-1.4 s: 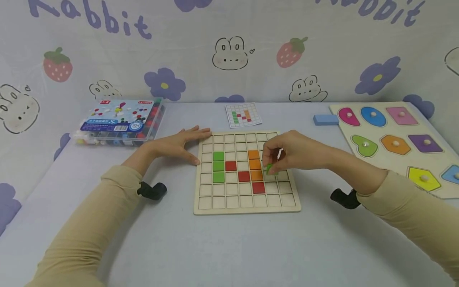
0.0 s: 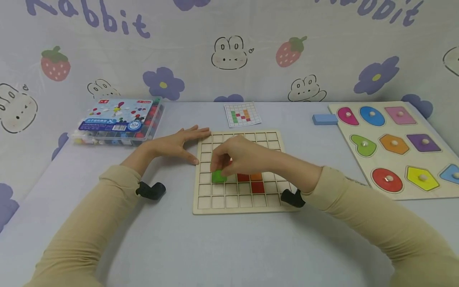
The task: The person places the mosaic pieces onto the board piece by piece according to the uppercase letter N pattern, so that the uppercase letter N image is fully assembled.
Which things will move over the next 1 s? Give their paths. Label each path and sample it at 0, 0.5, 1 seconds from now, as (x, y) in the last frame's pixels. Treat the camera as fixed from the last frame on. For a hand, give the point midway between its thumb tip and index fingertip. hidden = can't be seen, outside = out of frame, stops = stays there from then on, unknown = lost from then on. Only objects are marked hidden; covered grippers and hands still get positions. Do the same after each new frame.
green square mosaic tile: (218, 175) (217, 187) hidden

